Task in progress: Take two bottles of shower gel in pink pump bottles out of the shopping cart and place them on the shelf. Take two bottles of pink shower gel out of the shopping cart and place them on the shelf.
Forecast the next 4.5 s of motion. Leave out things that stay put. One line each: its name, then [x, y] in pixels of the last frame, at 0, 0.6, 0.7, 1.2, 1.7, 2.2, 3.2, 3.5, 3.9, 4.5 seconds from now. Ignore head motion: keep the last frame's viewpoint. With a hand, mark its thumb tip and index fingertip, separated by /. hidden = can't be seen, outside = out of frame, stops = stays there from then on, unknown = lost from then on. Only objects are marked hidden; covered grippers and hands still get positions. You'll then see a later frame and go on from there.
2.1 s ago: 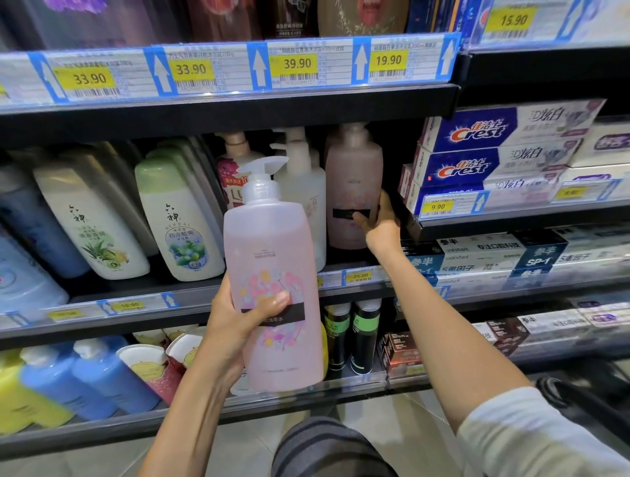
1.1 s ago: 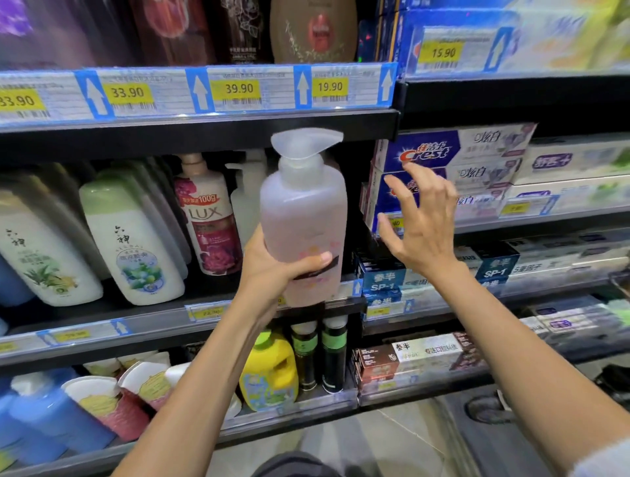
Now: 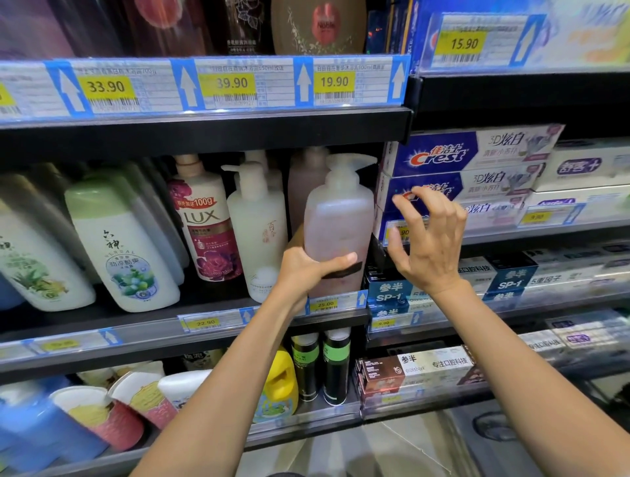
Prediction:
pale pink pump bottle with black label: [339, 230] [339, 232] [339, 231] [335, 232] [332, 234] [331, 234] [326, 242] stops
left hand: [359, 259]/[339, 248] [344, 235]/[306, 228] [342, 235]/[303, 229] [334, 231]/[304, 220] [331, 233]/[292, 228] [329, 238]/[292, 233] [172, 226]/[187, 235] unknown
right hand: [394, 220]/[400, 192] [394, 233]/[394, 204] [395, 233]/[394, 205] [395, 233]/[394, 204] [395, 234]/[392, 205] [397, 235]/[395, 207] [370, 253]/[355, 218] unknown

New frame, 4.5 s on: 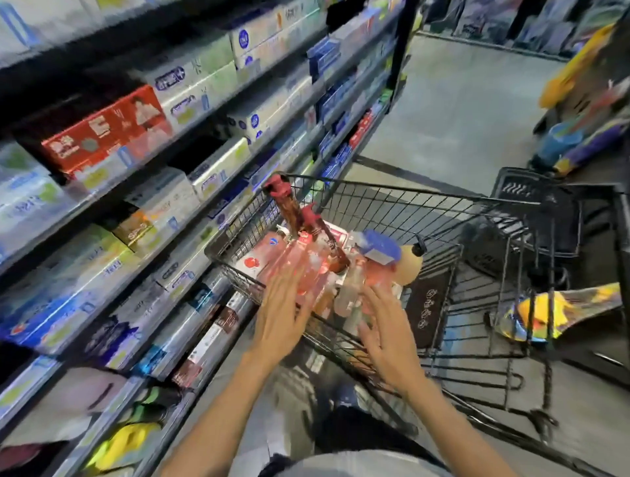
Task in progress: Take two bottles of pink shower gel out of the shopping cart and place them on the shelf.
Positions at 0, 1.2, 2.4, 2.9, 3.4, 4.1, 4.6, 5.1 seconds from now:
large pink LUX grapefruit shower gel bottle: [293, 268] [293, 268] [293, 273] [285, 235] [280, 208] [169, 248] [8, 405] outside
pink cherry-blossom pump bottle: hidden [309, 262] [338, 265] [336, 254] [331, 214] [308, 201] [136, 342] outside
left hand: [312, 291]/[303, 260] [289, 253]/[286, 232] [300, 278]/[291, 267] [288, 228]/[290, 231] [286, 196]/[286, 196] [186, 241]/[170, 228] [6, 407]/[2, 374] outside
right hand: [359, 316]/[362, 286] [307, 255]/[320, 261] [335, 244]/[342, 264] [326, 243]/[341, 251] [318, 214]/[330, 215] [301, 208]/[299, 200] [118, 362]/[130, 335] outside

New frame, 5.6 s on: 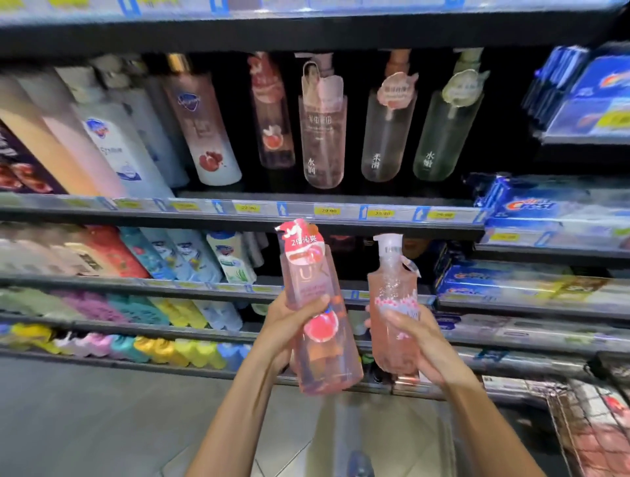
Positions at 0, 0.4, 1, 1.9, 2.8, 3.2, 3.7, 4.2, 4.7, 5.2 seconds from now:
large pink LUX grapefruit shower gel bottle: [317, 310] [316, 297] [320, 325] [347, 271] [338, 251] [337, 251] [337, 258] [339, 251] stops
pink cherry-blossom pump bottle: [395, 308] [387, 314] [391, 325] [395, 330] [382, 339] [377, 337] [375, 338] [378, 346] stops
left hand: [331, 303]/[322, 287] [327, 292]/[317, 273] [328, 320]/[321, 296] [360, 281]/[351, 258] [346, 255]/[337, 256] [352, 259]/[340, 262] [351, 262]/[340, 272] [353, 263]/[324, 246] [347, 261]/[327, 247] [347, 260]/[329, 246]
right hand: [385, 318]/[374, 301] [376, 319]/[369, 303] [388, 334]/[377, 308] [390, 341]/[384, 309] [372, 355]/[372, 316] [368, 349]/[367, 317] [369, 351]/[365, 319] [371, 364]/[369, 321] [373, 366]/[370, 323] [374, 369]/[372, 324]

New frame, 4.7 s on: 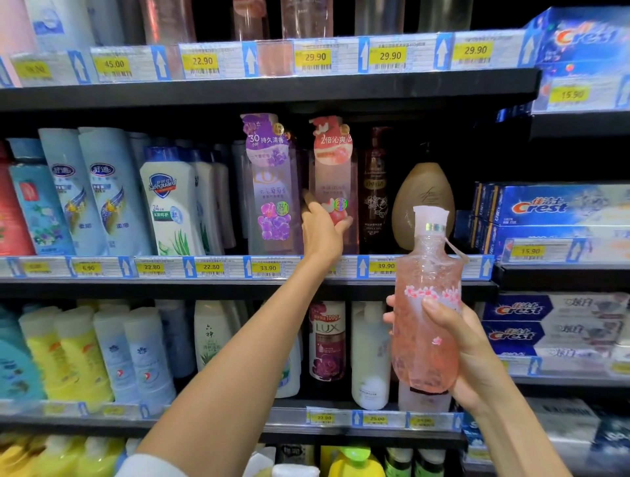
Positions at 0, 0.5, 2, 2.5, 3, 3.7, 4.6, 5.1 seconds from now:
pink cherry-blossom pump bottle: [427, 304] [432, 308] [387, 173] hidden hidden outside outside outside
left hand: [346, 216]/[317, 203] [346, 218]/[319, 205] [330, 281]/[341, 268] unknown
right hand: [425, 316]/[398, 286] [430, 321]/[401, 289] [380, 199]/[361, 193] unknown

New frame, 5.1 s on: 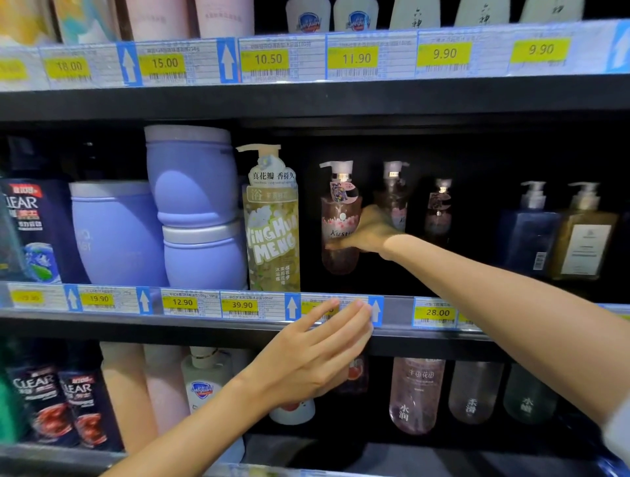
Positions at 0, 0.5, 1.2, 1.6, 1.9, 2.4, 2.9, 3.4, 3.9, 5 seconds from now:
left hand: [350, 342]/[366, 317] [350, 344]/[365, 316] [422, 352]/[430, 330] outside outside unknown
right hand: [324, 248]/[343, 226] [325, 246]/[343, 224] [537, 258]/[519, 238] outside unknown

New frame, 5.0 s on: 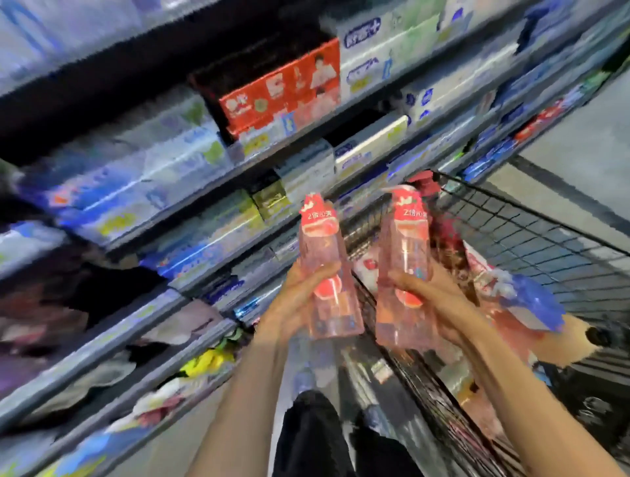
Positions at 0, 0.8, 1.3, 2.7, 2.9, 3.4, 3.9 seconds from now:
pink LUX grapefruit shower gel bottle: [328, 270] outside outside outside outside outside outside
pink LUX grapefruit shower gel bottle: [406, 270] outside outside outside outside outside outside
left hand: [341, 271]/[338, 254] outside outside outside outside outside outside
right hand: [385, 285]/[386, 256] outside outside outside outside outside outside

